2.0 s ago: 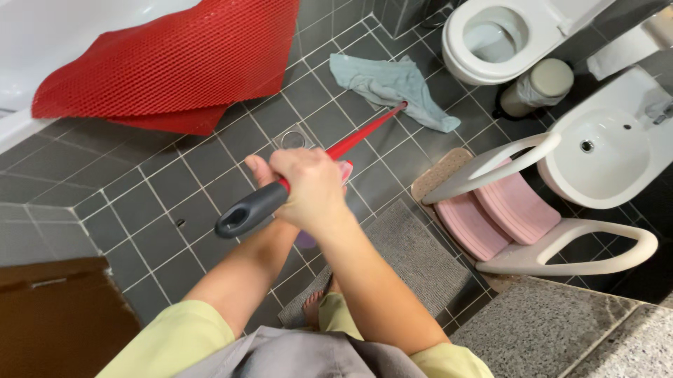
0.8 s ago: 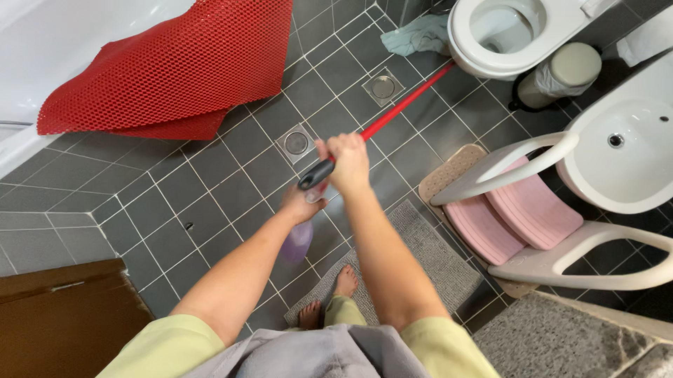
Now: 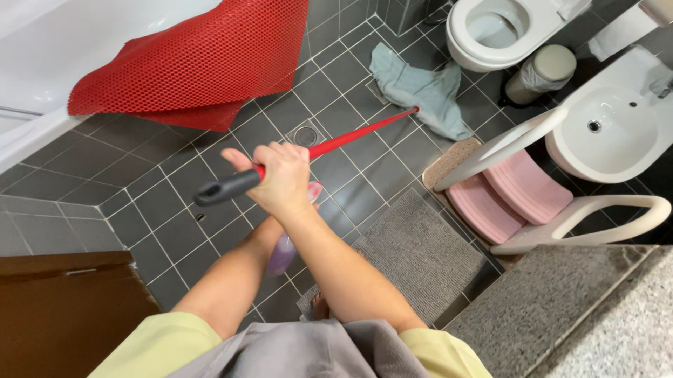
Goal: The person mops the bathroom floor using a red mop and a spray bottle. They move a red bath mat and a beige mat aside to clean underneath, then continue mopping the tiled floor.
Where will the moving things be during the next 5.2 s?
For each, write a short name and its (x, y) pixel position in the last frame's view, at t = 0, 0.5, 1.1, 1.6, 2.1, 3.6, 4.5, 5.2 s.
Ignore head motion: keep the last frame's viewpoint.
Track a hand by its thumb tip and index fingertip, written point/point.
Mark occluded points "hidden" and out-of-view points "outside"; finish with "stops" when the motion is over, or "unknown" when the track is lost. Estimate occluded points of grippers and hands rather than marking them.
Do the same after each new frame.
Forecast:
red-handled mop with blue cloth: (339, 141) (329, 163) (338, 216) (443, 211) (561, 307) (482, 214) (430, 219) (390, 232)
purple spray bottle: (284, 248) (279, 256) (291, 272) (326, 260) (327, 280) (313, 272) (289, 304) (313, 291)
left hand: (309, 182)/(310, 177) (309, 201)/(307, 191) (327, 216)/(321, 191) (350, 240)/(345, 212) (351, 251)/(345, 225) (337, 243)/(329, 218) (310, 269)/(300, 248) (333, 265)/(325, 239)
right hand: (226, 156)/(260, 174) (235, 176)/(261, 193) (243, 217)/(270, 239) (462, 219)/(445, 232) outside (570, 193)/(564, 222) (506, 211)/(503, 235) (424, 214)/(421, 234)

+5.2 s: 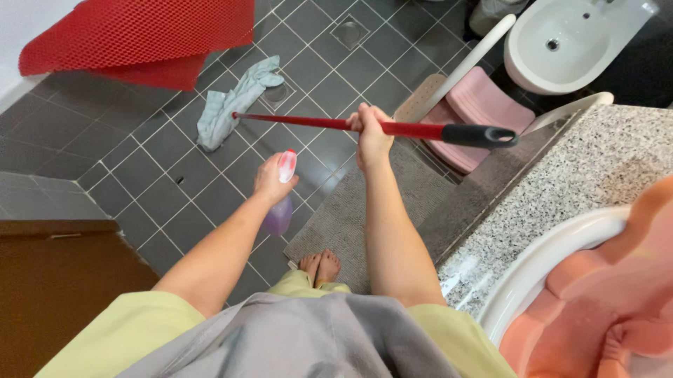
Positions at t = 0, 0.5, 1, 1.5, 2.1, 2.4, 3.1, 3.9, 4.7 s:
red-handled mop with blue cloth: (334, 124) (391, 130) (427, 125) (446, 92) (362, 103) (315, 141) (242, 137) (190, 58) outside
purple spray bottle: (280, 206) (300, 207) (327, 189) (323, 180) (307, 189) (272, 222) (232, 222) (212, 124) (222, 75)
left hand: (295, 180)/(286, 157) (319, 183)/(314, 159) (349, 171)/(347, 143) (344, 162)/(341, 134) (327, 168)/(324, 141) (312, 175)/(306, 151) (253, 200)/(247, 171) (225, 122)/(224, 91) (228, 80)/(231, 58)
right hand: (364, 102)/(362, 121) (457, 87)/(457, 111) (533, 82)/(514, 100) (499, 65)/(486, 86) (348, 98)/(352, 123) (293, 122)/(302, 149) (189, 130)/(216, 143) (185, 49)/(214, 62) outside

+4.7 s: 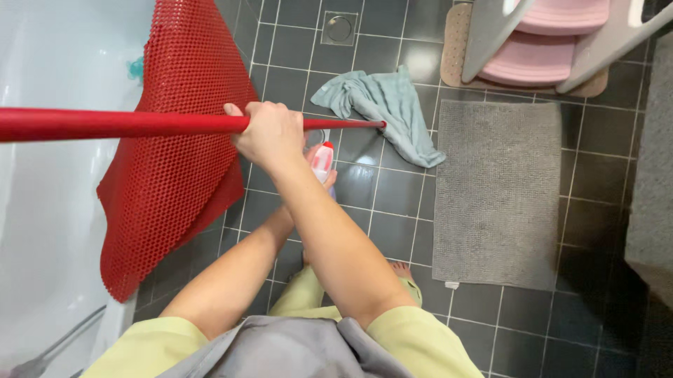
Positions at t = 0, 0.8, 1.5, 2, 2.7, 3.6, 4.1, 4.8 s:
red-handled mop with blue cloth: (263, 124) (342, 173) (365, 192) (365, 194) (356, 184) (299, 166) (183, 142) (105, 158)
purple spray bottle: (325, 170) (375, 189) (396, 203) (395, 204) (387, 195) (353, 184) (262, 165) (206, 152)
gray bath mat: (496, 194) (496, 194) (496, 194) (474, 220) (462, 207) (394, 154) (306, 107) (115, 63)
left hand: (335, 171)/(322, 146) (382, 182)/(378, 160) (403, 197)/(401, 184) (401, 197)/(399, 184) (393, 188)/(391, 175) (363, 176)/(357, 154) (266, 150)/(247, 128) (182, 152)/(163, 143)
right hand: (229, 107)/(253, 129) (400, 187)/(410, 181) (425, 233)/(448, 237) (411, 231)/(419, 231) (416, 196)/(430, 202) (417, 135)/(417, 121) (264, 63)/(258, 42) outside

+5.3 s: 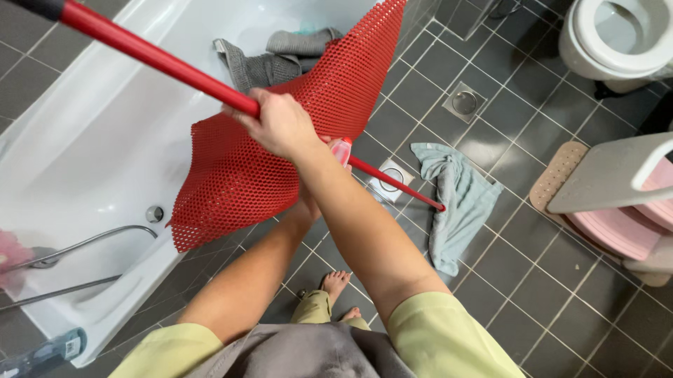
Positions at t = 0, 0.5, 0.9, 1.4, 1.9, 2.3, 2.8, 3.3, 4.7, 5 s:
red-handled mop with blue cloth: (300, 133) (404, 142) (430, 158) (499, 244) (539, 286) (510, 272) (464, 251) (441, 280) (395, 258) (410, 276)
purple spray bottle: (340, 154) (363, 216) (370, 236) (401, 280) (414, 290) (427, 287) (404, 266) (396, 269) (368, 280) (371, 269)
left hand: (344, 159)/(343, 154) (382, 183)/(380, 165) (417, 210)/(416, 189) (447, 279)/(450, 261) (469, 312)/(454, 305) (427, 296)/(437, 286) (400, 276)/(410, 271) (390, 284)/(402, 270) (363, 292)/(385, 279) (369, 283)/(384, 274)
right hand: (236, 117)/(250, 112) (353, 103)/(363, 101) (379, 97)/(385, 111) (458, 186)/(465, 201) (489, 213)/(497, 240) (451, 199)/(459, 230) (425, 188)/(421, 205) (418, 205)/(413, 227) (379, 172)/(375, 189) (398, 198)/(395, 208)

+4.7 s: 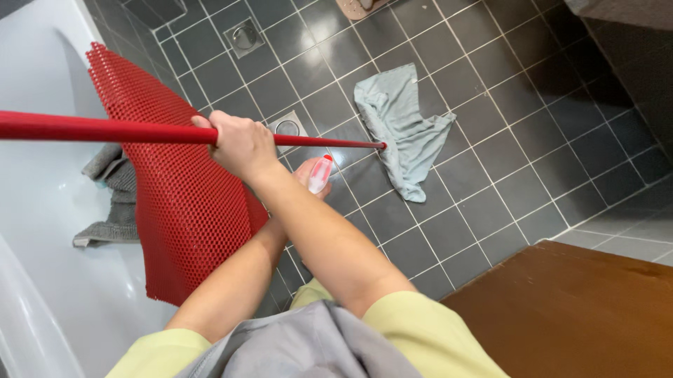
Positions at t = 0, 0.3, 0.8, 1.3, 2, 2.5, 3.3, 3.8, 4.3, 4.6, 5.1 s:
red-handled mop with blue cloth: (284, 140) (306, 134) (448, 137) (498, 183) (489, 161) (471, 78) outside outside outside outside outside
purple spray bottle: (320, 176) (322, 172) (345, 200) (363, 209) (342, 177) (325, 163) (244, 78) (244, 34) outside outside outside
left hand: (328, 185)/(324, 161) (332, 179)/(331, 163) (365, 182)/(366, 155) (386, 193)/(387, 166) (359, 162)/(354, 134) (339, 148)/(331, 120) (260, 61)/(254, 32) (261, 12)/outside outside outside outside
right hand: (188, 119)/(210, 130) (222, 113)/(236, 120) (537, 49)/(512, 72) (561, 166)/(555, 183) (568, 151)/(549, 175) (461, 63)/(457, 70) outside outside outside outside outside

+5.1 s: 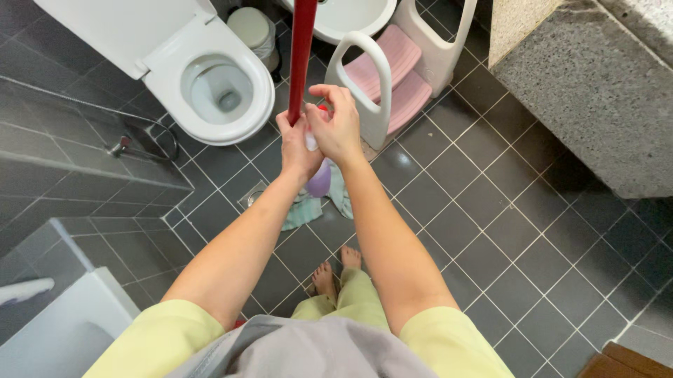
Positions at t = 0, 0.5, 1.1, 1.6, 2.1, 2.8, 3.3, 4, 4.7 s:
red-handled mop with blue cloth: (297, 100) (315, 63) (321, 48) (315, 55) (329, 72) (356, 92) (374, 107) (369, 111) (361, 119)
purple spray bottle: (318, 173) (332, 113) (338, 100) (335, 111) (339, 131) (352, 153) (363, 164) (368, 149) (357, 146)
pink and white step stool: (389, 79) (389, 79) (395, 80) (394, 94) (400, 123) (420, 164) (477, 224) (486, 231) (486, 231)
left hand: (332, 137)/(314, 111) (339, 97)/(330, 70) (343, 87)/(334, 64) (340, 97)/(331, 75) (347, 118)/(340, 96) (360, 142)/(357, 120) (374, 155)/(375, 133) (374, 151)/(374, 130) (360, 149)/(359, 133)
right hand: (310, 106)/(317, 90) (345, 64)/(353, 49) (374, 78)/(381, 57) (375, 96)/(379, 93) (371, 129)/(378, 126) (389, 153)/(396, 155) (452, 193)/(462, 198) (398, 155)/(419, 143) (371, 156)/(385, 151)

